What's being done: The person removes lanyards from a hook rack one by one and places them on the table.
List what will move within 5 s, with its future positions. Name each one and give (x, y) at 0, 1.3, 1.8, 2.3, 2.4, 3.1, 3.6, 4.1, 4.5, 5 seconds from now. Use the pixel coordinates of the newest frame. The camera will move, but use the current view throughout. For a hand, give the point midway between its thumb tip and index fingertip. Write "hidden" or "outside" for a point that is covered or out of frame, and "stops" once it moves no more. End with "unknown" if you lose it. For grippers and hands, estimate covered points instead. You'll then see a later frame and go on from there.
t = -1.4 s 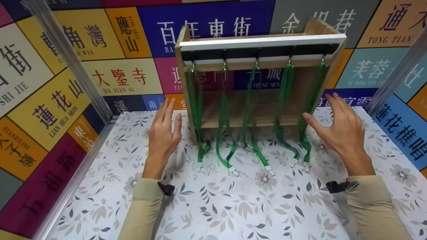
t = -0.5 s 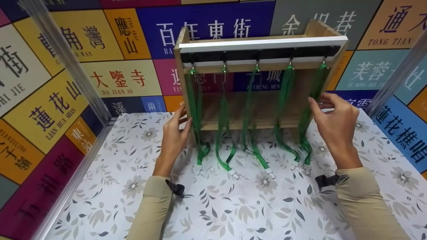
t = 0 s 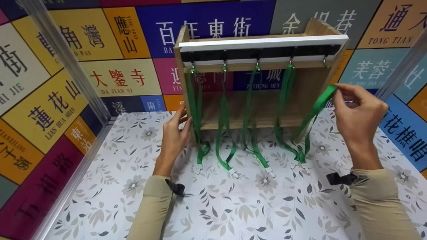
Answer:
green lanyard: (314, 119) (338, 129) (330, 143) (325, 147) (324, 147) (333, 141) stops
green lanyard: (282, 110) (282, 110) (282, 110) (282, 110) (282, 110) (282, 110) (282, 110) (287, 112) (302, 114) (333, 96)
right hand: (341, 83) (362, 104) (350, 125) (331, 138) (328, 139) (318, 113) (291, 95) (293, 88) (318, 78) (353, 65)

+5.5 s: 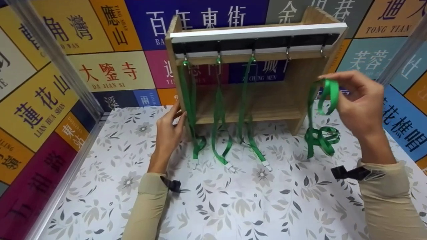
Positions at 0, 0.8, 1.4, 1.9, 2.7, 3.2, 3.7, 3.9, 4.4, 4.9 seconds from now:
green lanyard: (319, 110) (312, 137) (302, 152) (300, 152) (306, 157) stops
green lanyard: (245, 111) (245, 111) (245, 111) (245, 111) (245, 111) (245, 111) (245, 111) (245, 112) (252, 108) (271, 100)
right hand: (331, 80) (328, 115) (305, 141) (302, 145) (286, 130) (264, 107) (249, 99) (247, 96) (257, 84) (279, 71)

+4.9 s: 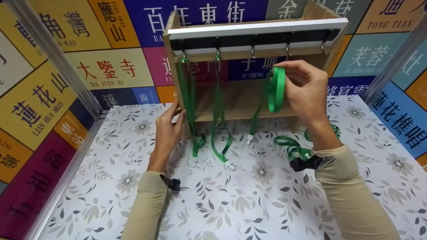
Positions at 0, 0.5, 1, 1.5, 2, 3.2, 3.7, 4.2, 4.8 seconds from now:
green lanyard: (270, 97) (282, 130) (260, 145) (259, 154) (260, 159) (251, 159) stops
right hand: (279, 68) (284, 112) (264, 127) (267, 137) (265, 142) (265, 138) (264, 129) (240, 119) (224, 97)

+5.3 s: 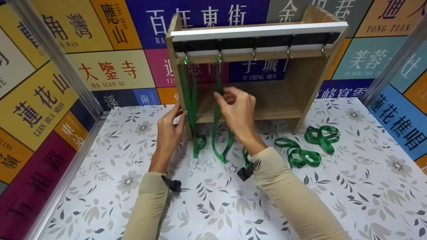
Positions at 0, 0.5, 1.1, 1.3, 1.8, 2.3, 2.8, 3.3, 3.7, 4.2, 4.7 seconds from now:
green lanyard: (219, 112) (224, 91) (230, 122) (234, 138) (230, 146) (224, 166) (222, 167) (220, 170) (221, 168) stops
right hand: (222, 89) (225, 70) (234, 101) (237, 114) (232, 122) (224, 145) (226, 147) (229, 157) (228, 156) (233, 138) (283, 107)

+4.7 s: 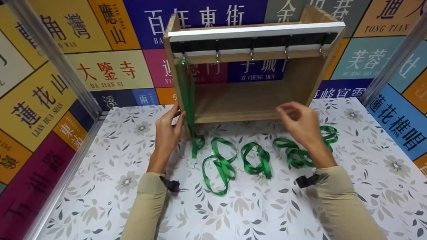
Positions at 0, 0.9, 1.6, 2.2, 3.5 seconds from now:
green lanyard: (189, 109) (189, 109) (189, 109) (189, 108) (180, 120)
left hand: (188, 102) (186, 103) (192, 96) (194, 100) (176, 92)
right hand: (281, 107) (310, 93) stops

